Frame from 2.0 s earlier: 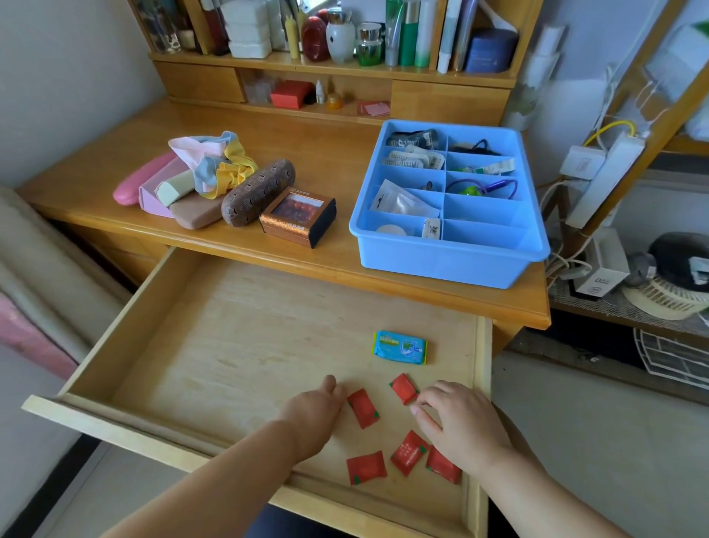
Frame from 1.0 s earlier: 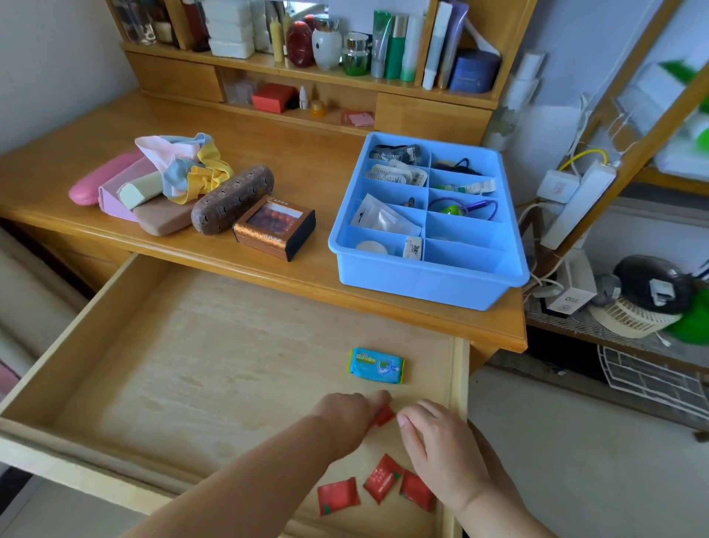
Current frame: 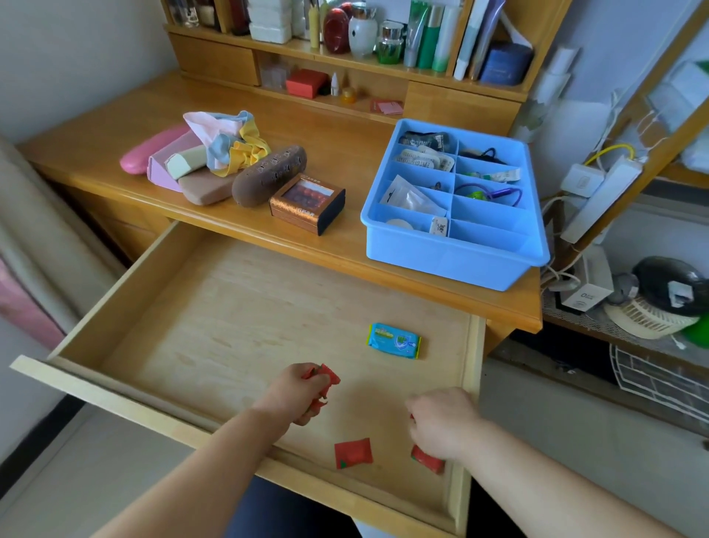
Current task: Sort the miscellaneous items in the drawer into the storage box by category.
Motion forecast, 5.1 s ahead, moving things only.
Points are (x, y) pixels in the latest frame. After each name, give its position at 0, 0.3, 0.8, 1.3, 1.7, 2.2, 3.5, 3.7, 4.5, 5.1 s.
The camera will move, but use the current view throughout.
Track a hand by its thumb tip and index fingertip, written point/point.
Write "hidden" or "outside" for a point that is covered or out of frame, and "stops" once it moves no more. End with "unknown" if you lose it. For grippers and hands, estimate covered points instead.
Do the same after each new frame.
small red sachet: (316, 402) (291, 383) (289, 374) (348, 323) (376, 234) (368, 168) (369, 167) (372, 165) (375, 164) (378, 169)
small red sachet: (327, 376) (300, 358) (295, 354) hidden hidden hidden hidden hidden hidden hidden
small red sachet: (412, 418) (410, 408) (404, 389) (398, 365) (470, 239) (445, 186) (427, 210) (440, 181) (463, 163) (441, 186)
small red sachet: (428, 458) (412, 444) hidden hidden hidden hidden hidden hidden (440, 202) (426, 227)
small red sachet: (353, 453) (353, 453) (356, 453) (384, 332) (424, 232) (430, 219) (426, 225) (425, 226) (425, 226) hidden
left hand: (322, 381)/(335, 387) (297, 361)/(309, 362) (294, 355)/(305, 357) (378, 317)/(383, 329) (406, 223)/(408, 237) (381, 162)/(390, 147) (394, 153)/(397, 172) (397, 144)/(396, 173) (390, 147)/(388, 171) (395, 176)/(402, 170)
right hand: (409, 417)/(413, 417) (422, 441)/(425, 441) (362, 461)/(362, 443) (370, 333)/(372, 361) (427, 234)/(431, 245) (435, 204)/(436, 200) (424, 226)/(432, 227) (413, 189)/(433, 209) (447, 184)/(434, 190) (423, 196)/(437, 210)

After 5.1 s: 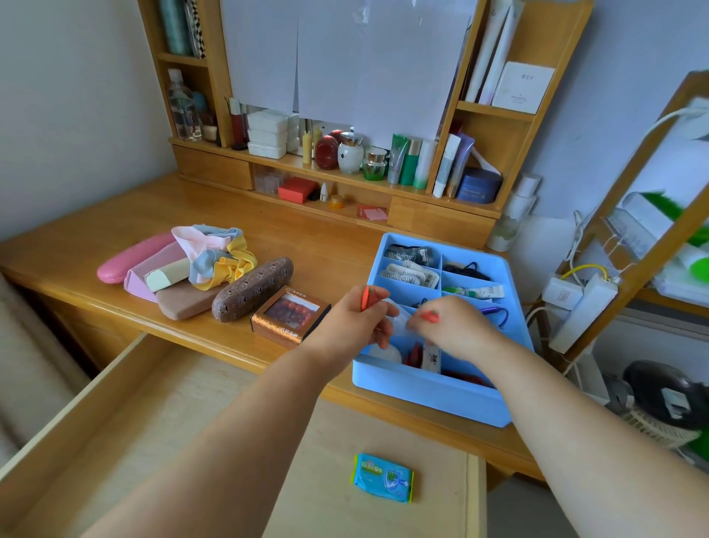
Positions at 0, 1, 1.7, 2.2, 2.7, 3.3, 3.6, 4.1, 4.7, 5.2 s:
small red sachet: (366, 297) (359, 298) (361, 299) (374, 301) (390, 299) (411, 297) (403, 291) (386, 299) stops
small red sachet: hidden hidden hidden hidden (411, 312) (427, 313) (415, 299) hidden hidden hidden
small red sachet: (430, 317) (419, 334) (417, 337) (438, 303) (438, 306) (435, 319) (420, 301) (419, 341) (423, 359) hidden
left hand: (382, 305)/(390, 299) (377, 283)/(397, 297) (383, 284)/(400, 298) (387, 296)/(402, 308) (413, 326)/(417, 298) (429, 323)/(426, 309) (400, 293)/(410, 312) (385, 291)/(384, 314) (389, 293)/(390, 318) (389, 294)/(389, 317)
right hand: (412, 322)/(427, 338) (415, 354)/(428, 349) (405, 358)/(416, 356) (406, 307)/(406, 308) (412, 306)/(411, 309) (432, 295)/(402, 293) (425, 303)/(418, 295) (421, 326)/(425, 320) (429, 341)/(422, 344) (417, 341)/(407, 349)

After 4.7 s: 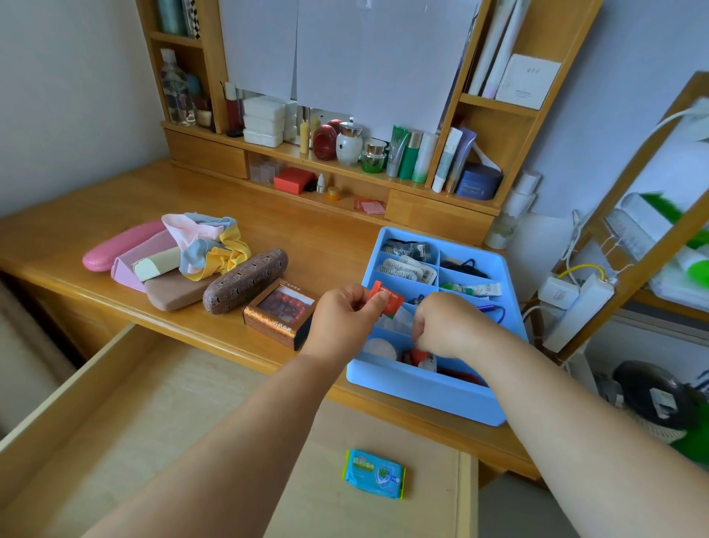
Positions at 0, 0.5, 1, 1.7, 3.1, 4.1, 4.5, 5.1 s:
small red sachet: (385, 298) (385, 300) (382, 289) (377, 311) (411, 357) stops
small red sachet: hidden hidden (396, 305) (411, 359) hidden hidden hidden hidden
left hand: (386, 288)/(387, 314) (386, 289)/(386, 313) (388, 288)/(396, 308) (370, 282)/(389, 302) (375, 298)/(370, 275) (372, 303)/(371, 279) (374, 303)/(372, 280) (361, 425)/(369, 421)
right hand: (426, 338)/(418, 341) (414, 338)/(403, 345) (397, 295)/(395, 297) (412, 350)/(409, 353) (419, 340)/(411, 336) (418, 353)/(403, 350) (410, 356)/(404, 361) (459, 367)/(450, 354)

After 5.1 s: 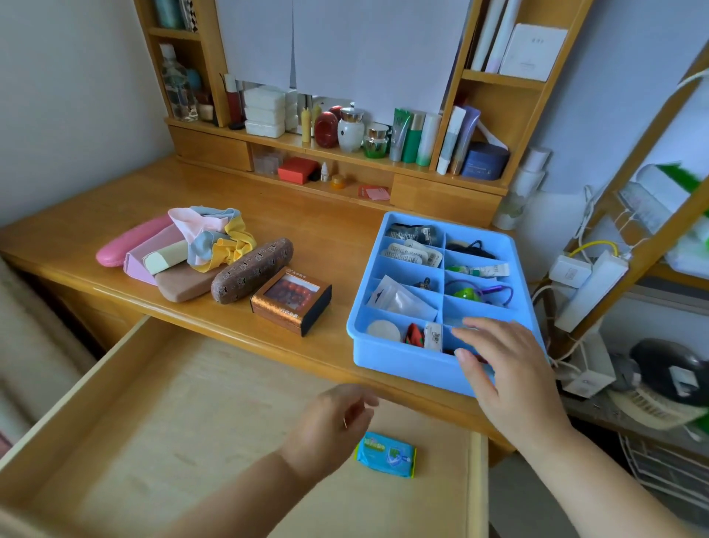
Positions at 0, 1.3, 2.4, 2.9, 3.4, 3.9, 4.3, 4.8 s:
turquoise wet wipes pack: (387, 455) (398, 327) (512, 278) stops
blue divided storage box: (444, 302) (444, 302) (448, 301) (455, 279) (451, 268) (457, 271) (441, 260) (446, 259)
left hand: (369, 406)/(377, 403) (397, 328)/(399, 321) (358, 346)/(365, 329) (398, 327)/(396, 322) (392, 306)/(412, 264) (393, 281)/(401, 262) (410, 280)/(418, 270) (309, 295)/(295, 270)
right hand: (464, 347)/(456, 335) (462, 355)/(458, 354) (442, 379)/(453, 370) (469, 306)/(485, 340) (429, 311)/(436, 307) (469, 339)/(460, 328) (516, 309)/(502, 302) (423, 332)/(427, 305)

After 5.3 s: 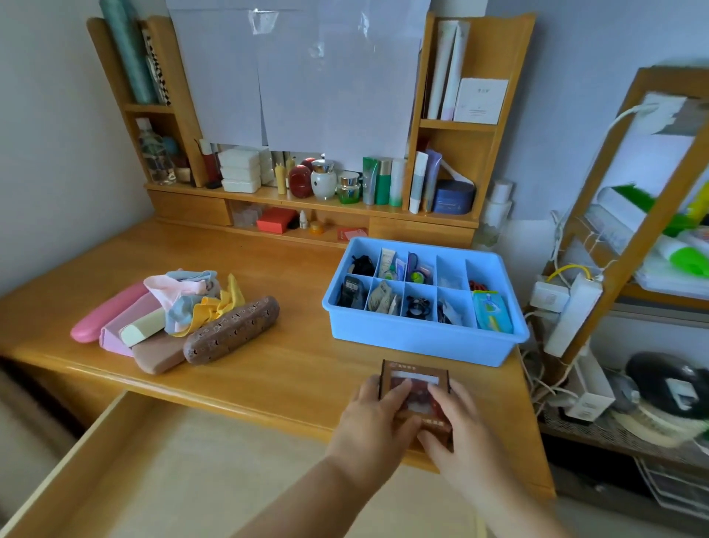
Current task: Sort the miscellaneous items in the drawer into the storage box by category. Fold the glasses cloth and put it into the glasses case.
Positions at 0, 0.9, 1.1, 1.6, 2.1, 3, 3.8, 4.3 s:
brown box with window lid: (414, 394) (456, 400) stops
brown patterned glasses case: (230, 329) (270, 349) (328, 381) (337, 380) (331, 401) (315, 383) (272, 358) (272, 358)
gray-blue glasses cloth: (181, 314) (181, 314) (181, 314) (181, 314) (181, 314) (181, 314) (239, 315) (281, 306)
left hand: (416, 414)/(409, 373) (254, 369)/(253, 364) (299, 392)/(315, 399) (348, 410)/(337, 410) (306, 384)/(325, 337) (299, 382)/(315, 378) (243, 328)/(255, 319) (311, 270)/(301, 279)
right hand: (414, 427)/(422, 376) (322, 388)/(324, 363) (333, 362)/(316, 369) (340, 378)/(323, 380) (334, 381)/(311, 385) (343, 374)/(328, 371) (314, 376)/(317, 341) (339, 329)/(353, 301)

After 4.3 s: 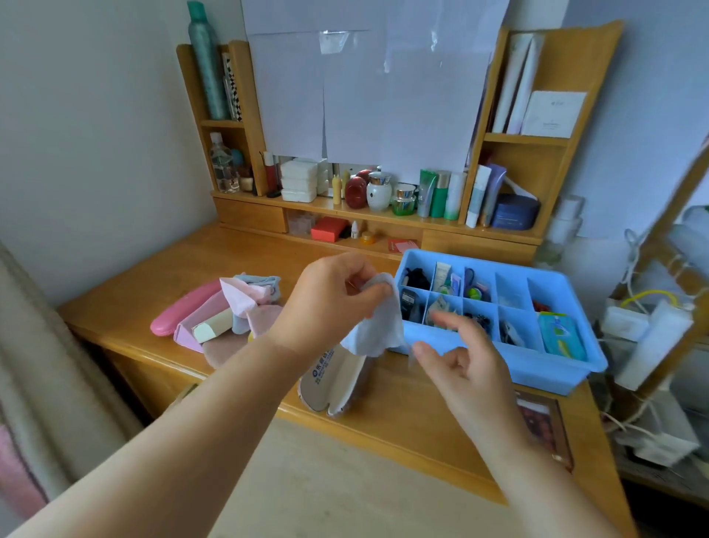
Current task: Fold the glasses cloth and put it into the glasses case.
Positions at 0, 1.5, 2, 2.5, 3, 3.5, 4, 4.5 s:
gray-blue glasses cloth: (376, 321) (424, 405) (432, 391) (424, 412) (429, 430) (422, 415) (407, 414) (333, 358)
left hand: (386, 284)/(376, 292) (380, 401)/(380, 381) (390, 388)/(392, 391) (386, 379)/(384, 368) (411, 400)/(408, 386) (405, 418)/(400, 381) (388, 417)/(385, 408) (313, 346)/(331, 342)
right hand: (413, 345)/(426, 317) (461, 382)/(460, 392) (452, 376)/(451, 384) (446, 389)/(438, 375) (433, 397)/(426, 381) (424, 401)/(423, 387) (415, 400)/(417, 383) (400, 390)/(395, 373)

